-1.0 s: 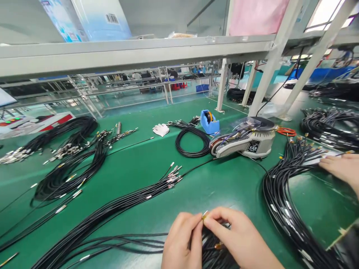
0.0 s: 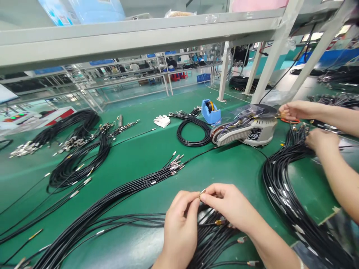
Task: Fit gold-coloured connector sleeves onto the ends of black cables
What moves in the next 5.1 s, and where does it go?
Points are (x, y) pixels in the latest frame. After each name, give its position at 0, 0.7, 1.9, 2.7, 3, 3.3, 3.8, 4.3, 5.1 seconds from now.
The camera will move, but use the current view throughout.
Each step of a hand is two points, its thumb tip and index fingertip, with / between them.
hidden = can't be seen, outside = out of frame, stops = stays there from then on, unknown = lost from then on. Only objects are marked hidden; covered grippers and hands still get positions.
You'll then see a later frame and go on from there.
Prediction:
black cable with gold-sleeved connector: (201, 194) (195, 191) (195, 189) (194, 190) (193, 190) (194, 193) (190, 213) (209, 202) (211, 202)
left hand: (198, 201)/(202, 197) (196, 197)/(199, 195) (193, 194)/(196, 195) (192, 194)/(193, 199) (192, 195)/(194, 202) (192, 197)/(193, 207) (188, 217)/(189, 227) (202, 210)/(207, 209) (206, 212)/(212, 203)
right hand: (200, 195)/(200, 202) (196, 193)/(196, 197) (198, 195)/(198, 198) (195, 192)/(195, 195) (194, 191)/(194, 194) (195, 196)/(196, 198) (189, 213)/(189, 210) (221, 198)/(214, 201) (216, 201)/(215, 211)

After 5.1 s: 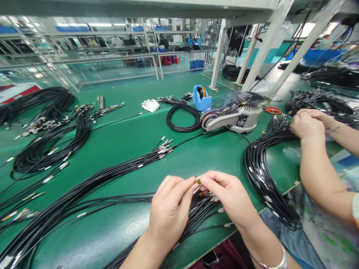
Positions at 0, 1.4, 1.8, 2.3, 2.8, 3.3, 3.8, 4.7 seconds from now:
left hand: (191, 189)/(197, 181) (191, 186)/(195, 184) (186, 187)/(191, 186) (185, 188)/(191, 188) (190, 185)/(194, 181) (192, 185)/(195, 181) (190, 184)/(195, 184) (187, 190)/(193, 189)
right hand: (202, 179)/(200, 188) (198, 178)/(196, 178) (199, 181)/(195, 177) (200, 184)/(195, 180) (199, 176)/(198, 182) (196, 174)/(198, 184) (197, 174)/(197, 183) (201, 183)/(195, 185)

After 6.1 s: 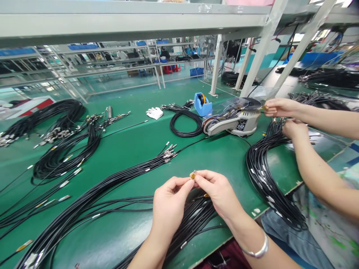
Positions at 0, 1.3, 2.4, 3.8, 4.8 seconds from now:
black cable with gold-sleeved connector: (192, 176) (193, 176) (197, 180) (197, 183) (198, 177)
left hand: (195, 183)/(194, 184) (192, 180)/(191, 183) (192, 188)/(197, 185) (192, 186)/(195, 191) (194, 188)/(201, 183)
right hand: (193, 176)/(191, 178) (199, 174)/(195, 173) (199, 180)/(198, 182) (201, 183)/(198, 181) (195, 180)/(197, 180)

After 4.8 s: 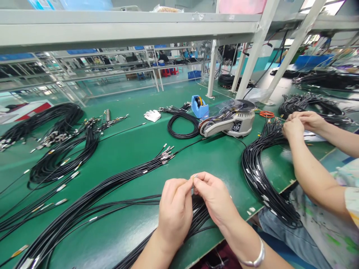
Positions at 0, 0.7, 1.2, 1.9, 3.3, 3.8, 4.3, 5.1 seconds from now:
left hand: (190, 189)/(196, 183) (189, 183)/(192, 185) (189, 181)/(189, 184) (190, 183)/(190, 186) (186, 190)/(191, 186) (188, 186)/(193, 179) (192, 184)/(195, 191) (193, 183)/(193, 181)
right hand: (191, 180)/(193, 181) (190, 180)/(193, 183) (188, 178)/(189, 178) (188, 179)/(191, 181) (198, 177)/(194, 178) (197, 176)/(195, 179) (195, 176)/(198, 182) (193, 171)/(198, 180)

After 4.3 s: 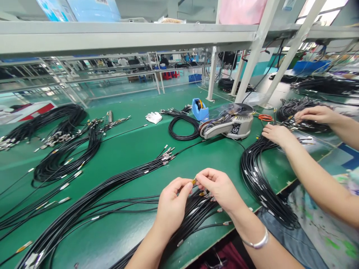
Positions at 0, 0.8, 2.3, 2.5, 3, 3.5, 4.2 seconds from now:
left hand: (192, 183)/(195, 190) (193, 183)/(193, 180) (192, 182)/(191, 188) (192, 184)/(192, 192) (191, 183)/(191, 190) (188, 186)/(191, 183) (188, 186)/(190, 186)
right hand: (195, 176)/(197, 182) (193, 170)/(198, 179) (195, 178)/(194, 179) (192, 181)/(193, 182) stops

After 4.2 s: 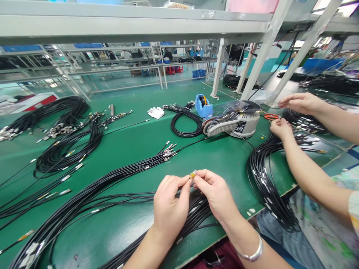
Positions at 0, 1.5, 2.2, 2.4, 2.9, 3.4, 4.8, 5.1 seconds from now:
left hand: (189, 184)/(192, 183) (188, 185)/(191, 182) (190, 185)/(197, 182) (189, 186)/(197, 181) (189, 185)/(197, 181) (189, 181)/(189, 174) (189, 182)/(193, 185) (190, 179)/(192, 185)
right hand: (193, 178)/(192, 179) (196, 170)/(191, 170) (195, 172)/(191, 173) (196, 173)/(191, 174) (194, 173)/(191, 174) (195, 170)/(191, 171) (193, 175)/(190, 176) (193, 175)/(191, 177)

